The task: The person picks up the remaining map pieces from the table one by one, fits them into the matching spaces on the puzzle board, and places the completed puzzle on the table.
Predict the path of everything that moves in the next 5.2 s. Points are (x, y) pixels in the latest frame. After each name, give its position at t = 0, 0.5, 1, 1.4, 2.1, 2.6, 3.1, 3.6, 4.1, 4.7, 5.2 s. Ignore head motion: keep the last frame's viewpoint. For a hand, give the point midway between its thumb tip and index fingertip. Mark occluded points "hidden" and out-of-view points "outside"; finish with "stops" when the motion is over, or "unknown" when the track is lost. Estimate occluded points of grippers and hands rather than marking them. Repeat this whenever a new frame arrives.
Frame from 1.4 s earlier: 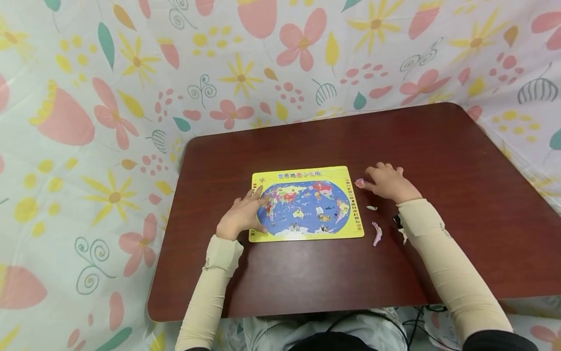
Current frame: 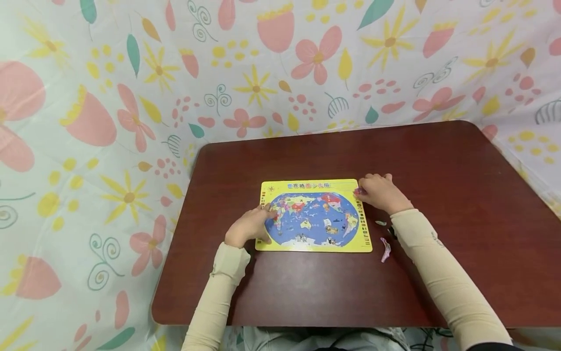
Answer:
red-pink map piece: (359, 192) (341, 191) (328, 196) stops
wide lilac map piece: hidden (405, 203) (405, 203) (405, 203) (405, 203) (405, 203) (405, 204) (404, 204) (403, 203) (400, 200) (386, 197)
right hand: (368, 196) (351, 195) (339, 199) (335, 200) (342, 193) (361, 197) (388, 203) (411, 204) (413, 203) (411, 201) (398, 198)

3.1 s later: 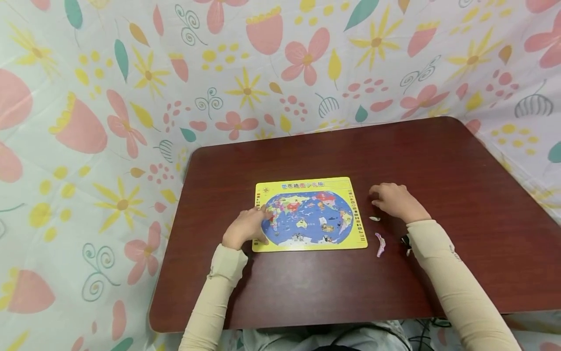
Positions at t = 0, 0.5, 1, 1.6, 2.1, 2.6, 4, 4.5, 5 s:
wide lilac map piece: (396, 199) (396, 199) (395, 199) (392, 196) (378, 193) (361, 195) (327, 202) stops
right hand: (380, 199) (403, 199) (405, 198) (403, 196) (390, 194) (373, 196) (337, 199) (336, 200) (341, 200)

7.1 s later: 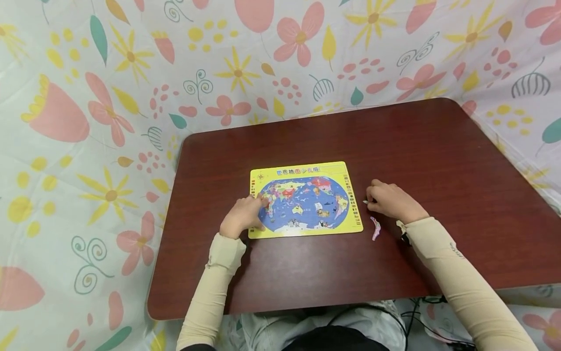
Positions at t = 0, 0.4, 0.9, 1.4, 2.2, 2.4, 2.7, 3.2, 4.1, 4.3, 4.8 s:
small pale green map piece: (366, 202) (365, 202) (358, 200) (341, 195) (326, 194) (326, 194) (326, 193) hidden hidden hidden hidden
right hand: (380, 204) (378, 205) (373, 201) (354, 194) (338, 194) (338, 194) (336, 193) (343, 192) (378, 215) (382, 225) (383, 229)

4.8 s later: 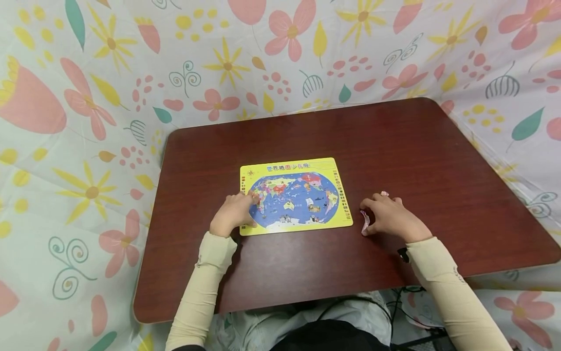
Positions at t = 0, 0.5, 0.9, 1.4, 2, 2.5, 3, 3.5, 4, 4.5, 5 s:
long thin pink map piece: (366, 222) (367, 221) (359, 214) (345, 208) (330, 205) stops
right hand: (371, 223) (374, 223) (366, 217) (352, 210) (337, 208) (335, 207) (340, 204) (364, 202) (389, 192) (391, 193) (392, 195)

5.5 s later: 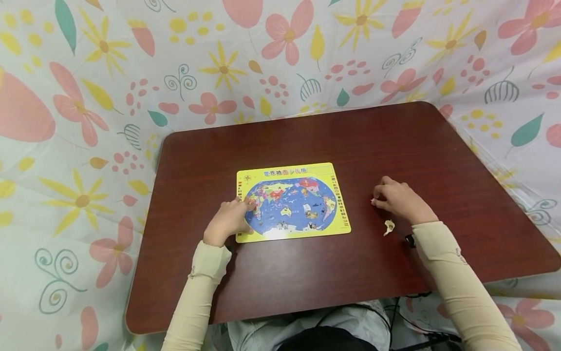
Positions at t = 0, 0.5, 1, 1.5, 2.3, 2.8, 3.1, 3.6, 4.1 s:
tiny pink map piece: (373, 201) (358, 197) (340, 196) (329, 197) stops
right hand: (383, 202) (368, 198) (348, 198) (337, 199) (334, 201) (349, 202) (366, 203) (395, 219) (397, 232)

